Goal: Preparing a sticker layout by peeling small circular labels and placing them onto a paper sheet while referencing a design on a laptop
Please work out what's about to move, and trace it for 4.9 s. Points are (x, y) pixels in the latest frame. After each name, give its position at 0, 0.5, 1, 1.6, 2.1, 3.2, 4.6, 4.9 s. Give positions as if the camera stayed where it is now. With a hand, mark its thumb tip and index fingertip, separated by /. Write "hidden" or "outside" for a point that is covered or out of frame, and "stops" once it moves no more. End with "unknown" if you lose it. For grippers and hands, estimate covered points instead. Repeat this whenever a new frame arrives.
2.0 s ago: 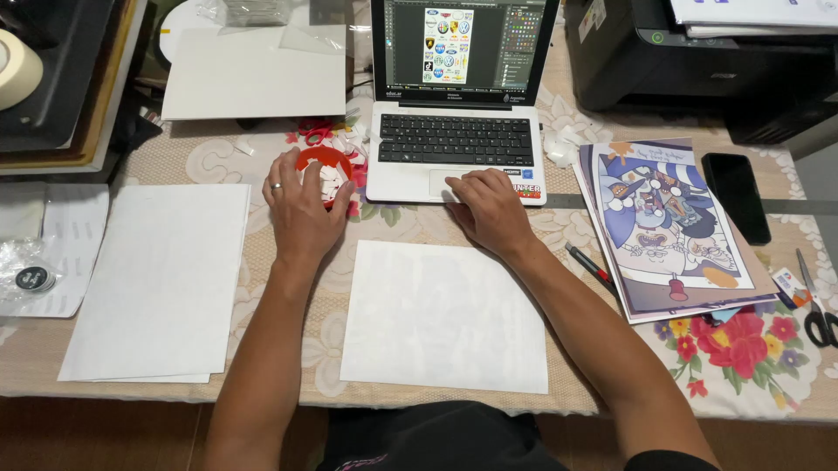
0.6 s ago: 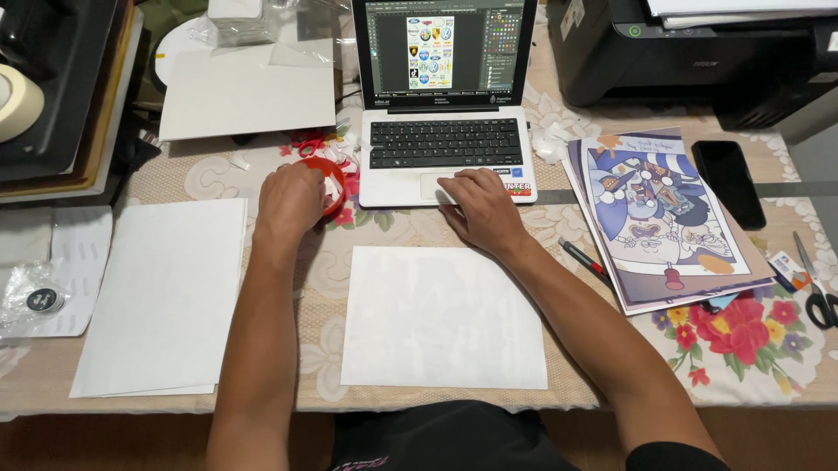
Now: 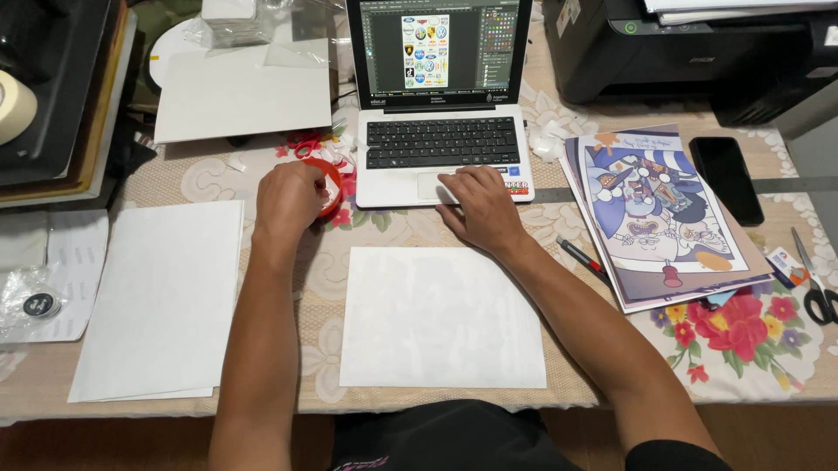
left hand: (318, 201)/(320, 193) (310, 171)/(309, 163) (391, 217)/(389, 217) (398, 223)/(390, 226) (400, 230)/(394, 232) stops

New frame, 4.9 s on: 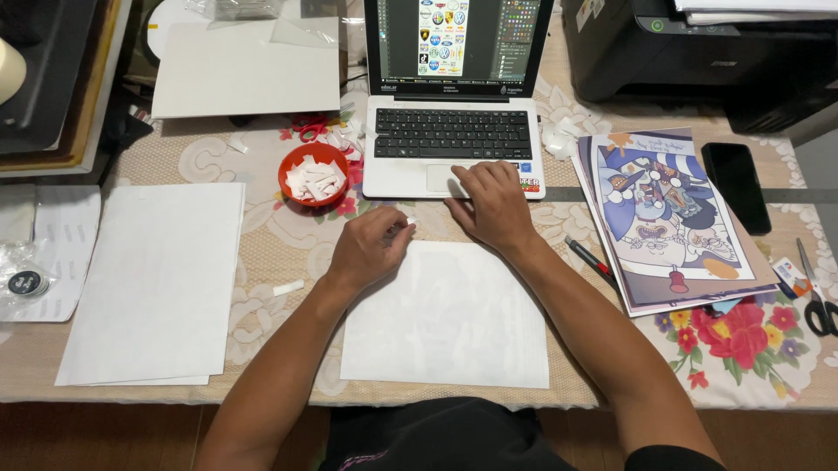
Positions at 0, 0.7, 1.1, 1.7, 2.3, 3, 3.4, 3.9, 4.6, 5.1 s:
right hand: (449, 197)/(449, 168) (450, 197)/(449, 168) (453, 197)/(452, 167) (450, 197)/(455, 165) (448, 198)/(447, 167) (448, 198)/(442, 166) (449, 198)/(444, 167) (433, 221)/(428, 208) (455, 195)/(453, 170) (451, 199)/(444, 180)

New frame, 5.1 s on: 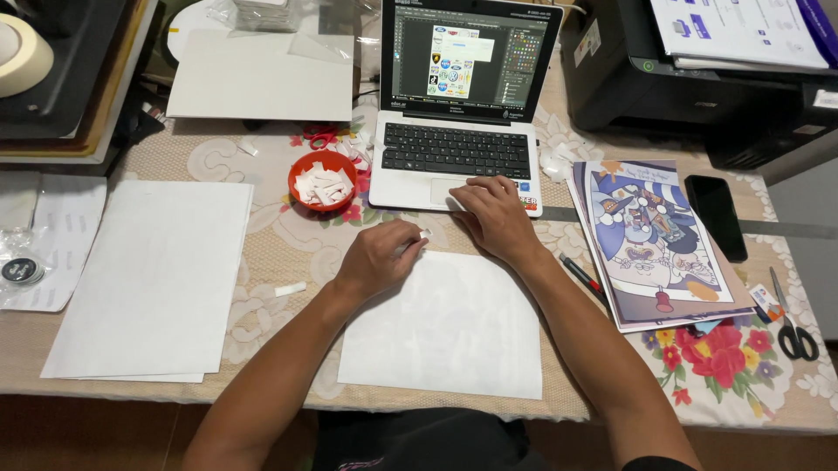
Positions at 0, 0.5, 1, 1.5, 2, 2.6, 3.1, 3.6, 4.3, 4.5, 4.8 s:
right hand: (454, 211)/(448, 193) (452, 212)/(447, 191) (454, 212)/(449, 188) (455, 212)/(449, 190) (455, 211)/(450, 190) (433, 245)/(429, 224) (458, 212)/(461, 175) (457, 211)/(458, 179) (435, 237)/(431, 229) stops

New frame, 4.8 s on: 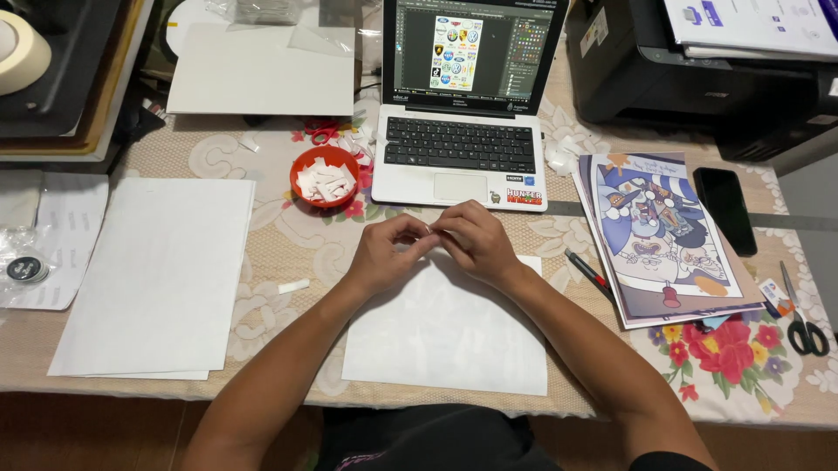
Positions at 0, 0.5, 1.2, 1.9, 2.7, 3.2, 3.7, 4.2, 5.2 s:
white paper sheet: (445, 319) (445, 319) (445, 319) (445, 319) (445, 319) (445, 319) (445, 319) (450, 317) (492, 276)
small white adhesive label: (432, 232) (429, 236) (401, 207) (421, 203) (442, 233) (431, 225) (450, 231) (563, 282) (589, 230)
thin label backing strip: hidden hidden (504, 165) (521, 192) (377, 129) hidden hidden hidden hidden
left hand: (437, 241)/(429, 235) (429, 228)/(432, 233) (391, 195)/(401, 205) (416, 219)/(420, 203) (440, 258)/(444, 234) (422, 242)/(423, 192) (392, 259)/(393, 227) (404, 298)/(400, 245) (391, 239)/(395, 226)
right hand: (436, 233)/(434, 227) (431, 240)/(430, 241) (515, 167)/(513, 167) (519, 189)/(530, 209) (394, 138)/(376, 117) (435, 219)/(438, 206) (456, 230)/(457, 218) (568, 285)/(594, 242) (589, 232)/(677, 146)

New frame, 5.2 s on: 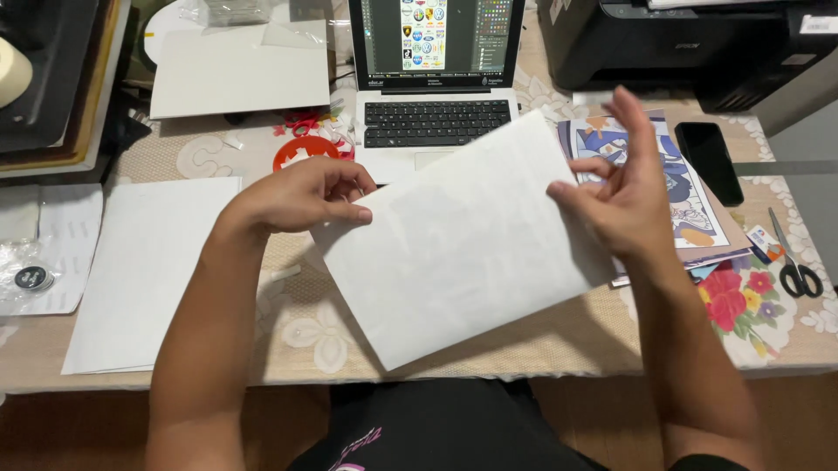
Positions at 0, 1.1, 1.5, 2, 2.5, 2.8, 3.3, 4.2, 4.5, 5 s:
white paper sheet: (461, 238) (448, 233) (449, 235) (450, 237) (445, 238) (447, 237) (453, 239) (453, 241) (457, 242) (437, 224)
small white adhesive label: (555, 187) (442, 131) (432, 136) (435, 131) (429, 123) (427, 133) (430, 136) (437, 137) hidden hidden
left hand: (366, 215)/(370, 204) (413, 183)/(422, 158) (415, 191)/(424, 158) (409, 184)/(420, 151) (410, 162)/(421, 152) (405, 157)/(414, 164) (400, 150)/(409, 172) (405, 148)/(384, 187) (411, 149)/(399, 186) (345, 132)/(352, 156)
right hand: (555, 189)/(630, 94) (442, 146)/(457, 62) (431, 140)/(455, 68) (427, 142)/(452, 85) (423, 137)/(434, 127) (426, 139)/(430, 131) (422, 144)/(444, 150) (434, 147)/(443, 147) (432, 165)/(456, 160) (552, 141)/(550, 139)

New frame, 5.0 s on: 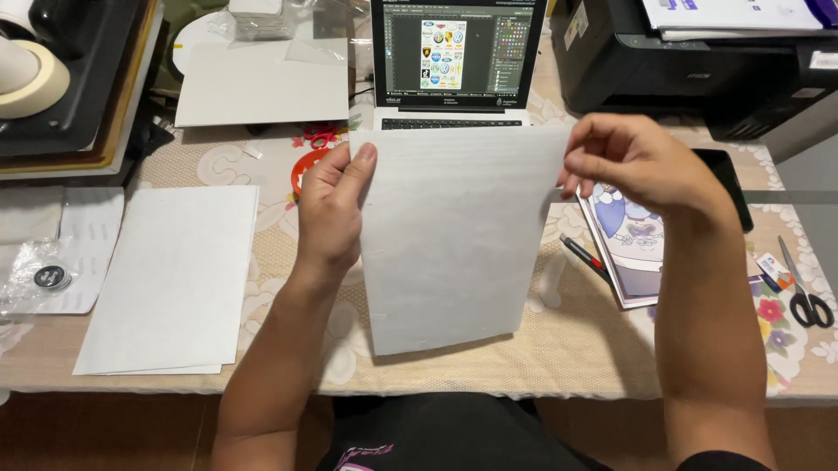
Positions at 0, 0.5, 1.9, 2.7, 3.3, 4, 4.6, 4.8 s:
white paper sheet: (454, 239) (442, 250) (441, 259) stops
small white adhesive label: hidden hidden hidden hidden (319, 129) (461, 187) (473, 176) (475, 179)
left hand: (370, 148)/(376, 171) (350, 158)/(361, 168) (313, 170)/(319, 165) (323, 177)/(328, 171) (320, 134)/(325, 129) (455, 186)/(463, 178) (468, 184)/(477, 174) (470, 189)/(477, 181)
right hand: (569, 163)/(566, 161) (532, 246)/(526, 244) (504, 235)/(508, 231) (505, 238)/(508, 232) (486, 195)/(489, 187) (471, 183)/(470, 175) (474, 179)/(476, 176) (473, 182)/(477, 184)

